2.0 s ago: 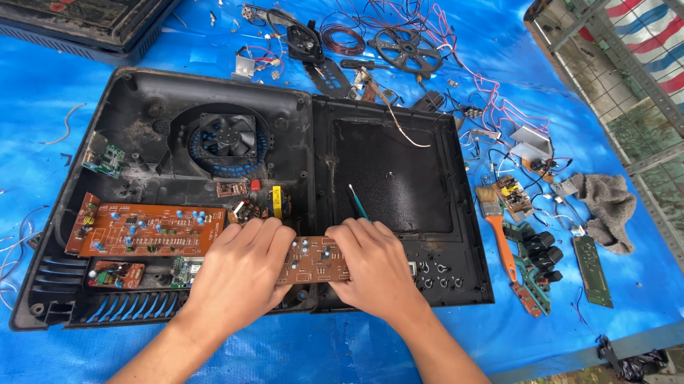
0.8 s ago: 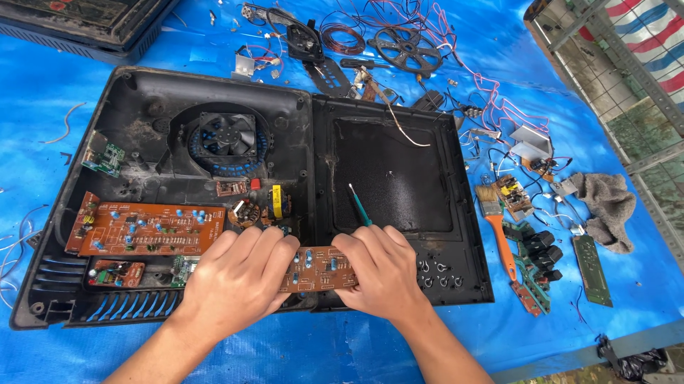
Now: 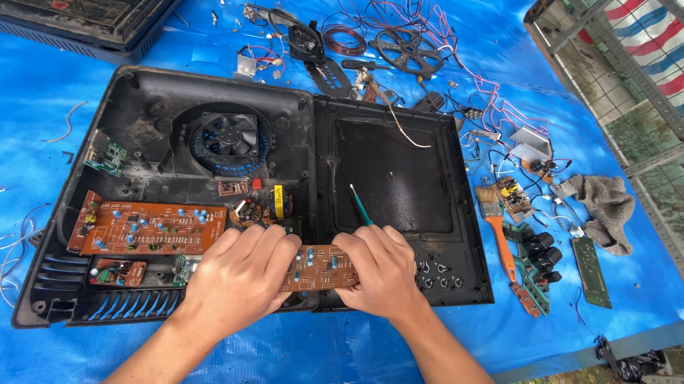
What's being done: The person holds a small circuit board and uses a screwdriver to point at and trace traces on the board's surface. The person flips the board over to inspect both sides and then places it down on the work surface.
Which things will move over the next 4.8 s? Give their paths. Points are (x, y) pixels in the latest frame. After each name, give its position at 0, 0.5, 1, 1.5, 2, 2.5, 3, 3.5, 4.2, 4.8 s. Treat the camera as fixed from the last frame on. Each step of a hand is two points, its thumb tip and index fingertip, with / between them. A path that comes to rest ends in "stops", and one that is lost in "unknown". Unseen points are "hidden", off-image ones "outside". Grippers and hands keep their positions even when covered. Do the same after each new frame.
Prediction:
left hand: (285, 263)/(286, 248) (281, 265)/(285, 249) (286, 269)/(283, 252) (303, 270)/(290, 252) (295, 254)/(288, 247) (283, 274)/(284, 251) (283, 282)/(281, 252) (285, 275)/(281, 251) (285, 273)/(280, 250) (282, 264)/(278, 253)
right hand: (339, 254)/(338, 245) (338, 253)/(339, 244) (336, 255)/(337, 242) (338, 256)/(341, 249) (339, 254)/(342, 247) (339, 251)/(337, 241) (334, 252)/(331, 236) (331, 252)/(330, 235) (329, 252)/(325, 232) (322, 256)/(321, 229)

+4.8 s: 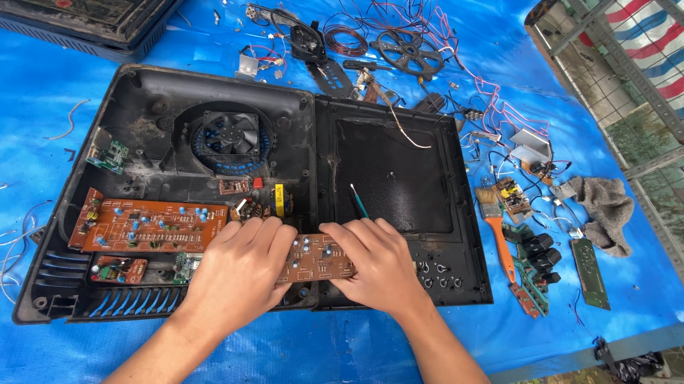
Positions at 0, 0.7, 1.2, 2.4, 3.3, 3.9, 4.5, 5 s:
narrow circuit board, brown front and green back: (306, 258) (313, 246) (317, 228) (284, 198) (297, 200) (305, 200) stops
teal screwdriver: (361, 206) (361, 206) (361, 206) (361, 206) (350, 218) (341, 218) (355, 218) (365, 217)
left hand: (284, 263)/(280, 252) (300, 261)/(310, 227) (284, 241)/(276, 227) (226, 206)/(205, 189) (256, 209)/(243, 183) (255, 206)/(256, 175) stops
right hand: (324, 255)/(324, 228) (338, 243)/(336, 220) (382, 224)/(390, 194) (342, 240)/(369, 204) (362, 228)/(376, 217) (358, 221)/(360, 215) (381, 216)/(375, 217) (384, 220)/(384, 219)

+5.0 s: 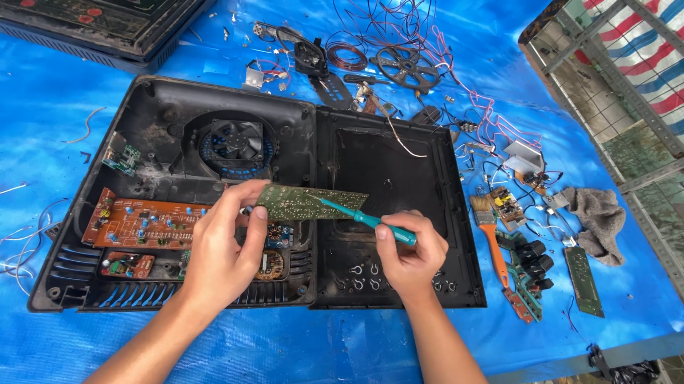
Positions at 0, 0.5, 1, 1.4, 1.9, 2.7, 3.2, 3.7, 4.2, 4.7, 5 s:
teal screwdriver: (364, 218) (364, 216) (375, 230) (363, 231) stops
right hand: (382, 221)/(382, 220) (382, 223)/(384, 219) (373, 225)/(368, 222) (359, 228)/(354, 226) stops

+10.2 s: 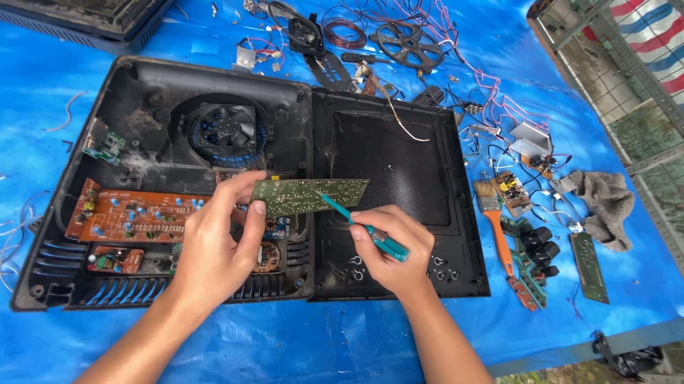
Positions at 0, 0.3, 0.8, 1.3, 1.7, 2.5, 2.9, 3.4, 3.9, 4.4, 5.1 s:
narrow circuit board, brown front and green back: (308, 195) (309, 195) (306, 215) (315, 228) stops
teal screwdriver: (362, 226) (359, 230) (393, 226) (394, 221) (393, 220) (395, 221) (382, 224) stops
left hand: (256, 202)/(261, 169) (256, 205)/(261, 174) (246, 195)/(253, 170) (257, 203)/(267, 177) (265, 208)/(277, 183) (265, 205)/(277, 183) (266, 206)/(275, 184) stops
right hand: (355, 221)/(352, 220) (349, 229)/(349, 226) (385, 223)/(382, 219) (391, 215)/(381, 216) (393, 215)/(386, 214) (396, 215)/(386, 216) (377, 217)/(371, 219) (379, 217)/(370, 218) (378, 215)/(369, 217) (377, 215)/(370, 216) (383, 208)/(372, 216)

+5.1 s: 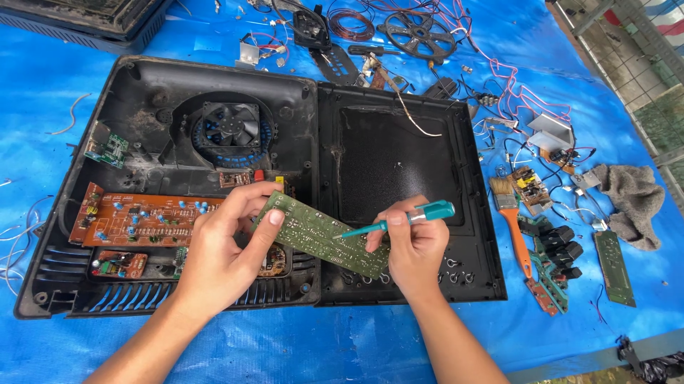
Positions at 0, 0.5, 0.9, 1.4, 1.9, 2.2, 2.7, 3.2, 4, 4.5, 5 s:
teal screwdriver: (392, 222) (388, 217) (383, 213) (386, 215) (387, 216) (391, 216) (391, 214) (383, 219) (376, 218) stops
left hand: (273, 212)/(279, 186) (271, 212)/(277, 187) (269, 209)/(275, 184) (271, 211)/(277, 185) (272, 212)/(278, 186) (272, 212)/(278, 186) (272, 211)/(278, 185) (240, 208)/(278, 188) (236, 212)/(277, 189) (239, 213)/(277, 190) (241, 206)/(278, 184)
right hand: (392, 210)/(380, 218) (389, 205)/(378, 215) (392, 196)/(378, 207) (397, 197)/(380, 209) (396, 198)/(382, 209) (404, 198)/(386, 213) (405, 198)/(385, 208) (394, 207)/(375, 215) (388, 205)/(368, 213) (375, 206)/(360, 218) (383, 202)/(366, 211)

